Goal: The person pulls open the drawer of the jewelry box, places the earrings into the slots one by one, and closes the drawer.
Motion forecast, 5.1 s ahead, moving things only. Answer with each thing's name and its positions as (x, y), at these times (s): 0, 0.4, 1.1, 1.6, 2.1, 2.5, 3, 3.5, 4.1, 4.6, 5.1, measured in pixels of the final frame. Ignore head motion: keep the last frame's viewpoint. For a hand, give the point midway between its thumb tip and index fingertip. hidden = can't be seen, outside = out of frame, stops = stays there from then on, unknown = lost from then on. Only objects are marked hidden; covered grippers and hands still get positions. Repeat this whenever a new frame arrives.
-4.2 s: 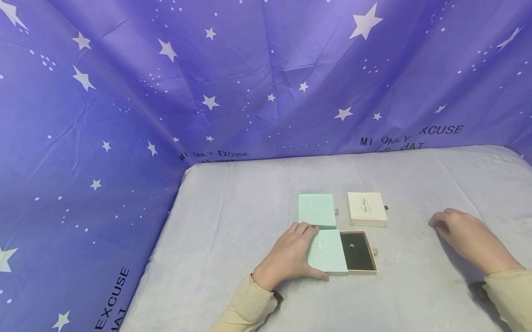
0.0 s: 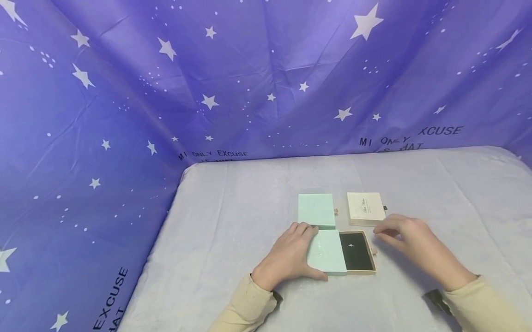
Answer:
small silver earring: (374, 233) (362, 245) hidden hidden hidden hidden (354, 257) stops
right hand: (385, 236) (371, 245) (361, 256) (359, 260) (361, 259) (360, 261) (371, 244) (381, 250) (378, 254) stops

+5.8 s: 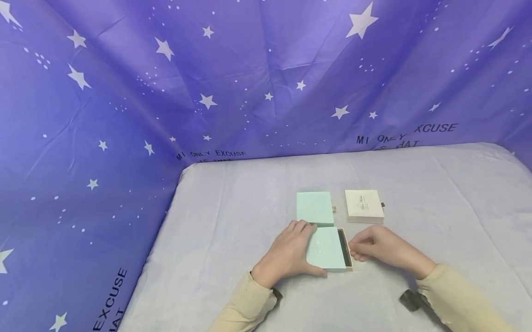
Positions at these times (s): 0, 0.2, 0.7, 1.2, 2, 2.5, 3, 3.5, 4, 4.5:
mint green jewelry box with drawer: (326, 249) (326, 249) (325, 249) (326, 249) (325, 250) (325, 249) (324, 250) (305, 237) (282, 220) (270, 212)
left hand: (329, 251) (329, 251) (329, 251) (329, 251) (329, 251) (329, 251) (327, 252) (309, 239) (285, 222) (273, 215)
right hand: (358, 252) (352, 252) (349, 247) (344, 237) (337, 249) (337, 250) (334, 251) (317, 237) (292, 222) (280, 215)

